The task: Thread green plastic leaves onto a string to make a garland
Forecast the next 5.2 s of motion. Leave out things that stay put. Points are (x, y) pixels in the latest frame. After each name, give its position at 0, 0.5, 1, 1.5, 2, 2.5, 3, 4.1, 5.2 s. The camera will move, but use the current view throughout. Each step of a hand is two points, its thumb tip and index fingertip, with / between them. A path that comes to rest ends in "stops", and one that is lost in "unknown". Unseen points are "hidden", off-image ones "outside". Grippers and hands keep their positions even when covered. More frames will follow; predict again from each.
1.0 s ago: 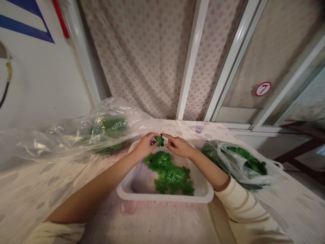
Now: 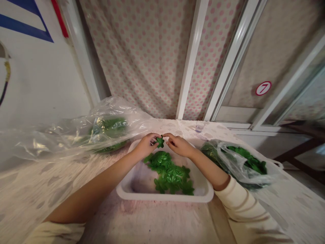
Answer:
small stack of green plastic leaves: (160, 142) (162, 143) (162, 144) (163, 145) (162, 145) (160, 142) (158, 141) (155, 133) (160, 138)
left hand: (158, 144)/(162, 138) (159, 145)/(163, 140) (160, 146)/(164, 140) (160, 147)/(165, 141) (160, 147)/(163, 141) (159, 143)/(161, 139) (157, 138)/(159, 136) (154, 134)/(155, 129) (159, 140)/(156, 128)
right hand: (167, 144)/(162, 137) (167, 143)/(164, 139) (168, 142)/(166, 141) (168, 142)/(166, 142) (168, 143)/(165, 142) (167, 143)/(165, 143) (167, 146)/(165, 146) (167, 150)/(164, 152) (167, 143)/(161, 131)

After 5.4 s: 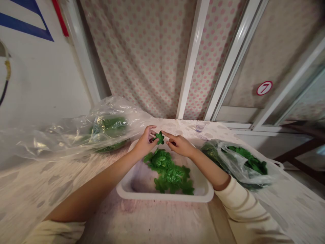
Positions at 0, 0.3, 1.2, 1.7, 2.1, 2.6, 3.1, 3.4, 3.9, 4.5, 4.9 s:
small stack of green plastic leaves: (160, 138) (160, 139) (163, 142) (163, 145) (163, 146) (163, 146) (163, 145) (162, 144) (162, 144) (160, 141) (159, 137)
left hand: (159, 140)/(156, 128) (159, 141)/(157, 128) (162, 145)/(164, 135) (161, 146)/(165, 140) (161, 146)/(164, 142) (161, 147)/(164, 143) (162, 148)/(164, 145) (162, 147)/(164, 143) (160, 146)/(163, 142) (159, 145)/(163, 142) (157, 144)/(163, 137)
right hand: (168, 144)/(161, 132) (168, 143)/(162, 134) (168, 140)/(166, 139) (166, 143)/(167, 142) (165, 144)/(167, 143) (164, 145)/(168, 144) (164, 146)/(167, 144) (165, 146)/(166, 142) (165, 145)/(165, 144) stops

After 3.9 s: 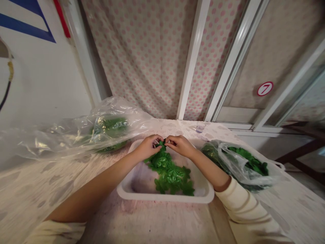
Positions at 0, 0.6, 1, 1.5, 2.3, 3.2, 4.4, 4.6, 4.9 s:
small stack of green plastic leaves: (162, 144) (160, 142) (159, 138) (157, 134) (154, 131) (161, 139) stops
green plastic leaf: hidden hidden (161, 141) (161, 140) (161, 154) hidden hidden hidden hidden
left hand: (161, 147)/(164, 142) (159, 145)/(163, 143) (157, 144)/(163, 137) (154, 136)/(161, 133) (154, 135)/(157, 130) (160, 144)/(159, 133) stops
right hand: (165, 145)/(165, 145) (165, 144)/(164, 144) (165, 144)/(163, 145) (165, 145)/(163, 146) (166, 153)/(167, 155) (168, 144)/(162, 132) (167, 146)/(161, 132) stops

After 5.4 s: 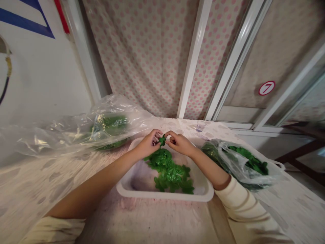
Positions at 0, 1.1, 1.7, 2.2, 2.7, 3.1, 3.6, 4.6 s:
small stack of green plastic leaves: (162, 140) (163, 144) (156, 132) (155, 129) (161, 139) (161, 140) (162, 140) (164, 142)
green plastic leaf: hidden hidden (161, 138) (160, 144) (161, 148) hidden hidden hidden
left hand: (161, 144)/(162, 135) (161, 143)/(163, 142) (156, 135)/(159, 131) (155, 133)/(156, 127) (162, 141)/(159, 131) (163, 141)/(159, 131) (162, 141)/(158, 131) (163, 145)/(162, 134)
right hand: (167, 143)/(164, 138) (168, 142)/(166, 141) (166, 144)/(165, 145) (166, 147)/(165, 149) (167, 142)/(162, 134) (167, 142)/(161, 133) (168, 142)/(162, 134) (167, 142)/(165, 140)

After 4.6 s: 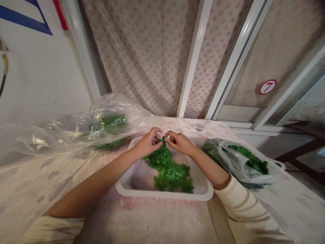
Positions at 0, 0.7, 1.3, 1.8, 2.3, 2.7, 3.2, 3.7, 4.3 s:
small stack of green plastic leaves: (164, 141) (164, 144) (164, 144) (160, 139) (155, 128) (156, 129) (160, 137) (161, 138) (163, 141)
green plastic leaf: hidden hidden hidden (164, 143) (160, 137) (160, 145) hidden hidden hidden
left hand: (163, 144)/(162, 133) (162, 145)/(164, 143) (163, 144)/(163, 145) (160, 138)/(162, 140) (155, 133)/(156, 126) (156, 133)/(157, 128) (161, 140)/(160, 131) (161, 140)/(160, 131) (163, 145)/(165, 137)
right hand: (167, 141)/(164, 139) (168, 142)/(166, 142) (168, 141)/(166, 141) (168, 142)/(167, 141) (167, 143)/(166, 143) (168, 146)/(167, 149) (168, 140)/(162, 131) (169, 139)/(162, 133) (167, 141)/(165, 139)

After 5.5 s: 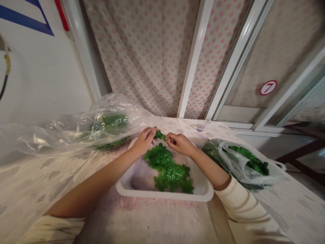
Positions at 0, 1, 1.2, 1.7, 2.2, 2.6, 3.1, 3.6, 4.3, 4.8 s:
small stack of green plastic leaves: (157, 133) (156, 133) (159, 137) (161, 139) (161, 139) (161, 139) (162, 139) (161, 139) (162, 139) (164, 142)
green plastic leaf: (162, 137) (161, 149) (161, 149) hidden hidden hidden hidden hidden hidden hidden
left hand: (156, 130)/(160, 131) (155, 130)/(156, 129) (158, 136)/(158, 132) (161, 140)/(159, 131) (160, 139)/(158, 131) (161, 140)/(159, 131) (161, 140)/(159, 132) (161, 140)/(159, 131) (161, 140)/(159, 132) (162, 143)/(162, 134)
right hand: (168, 143)/(165, 142) (166, 146)/(165, 145) (167, 142)/(162, 134) (166, 145)/(160, 132) (166, 143)/(160, 133) (166, 143)/(161, 133) (166, 143)/(161, 133) (167, 143)/(161, 133) (166, 143)/(161, 135) (167, 143)/(163, 138)

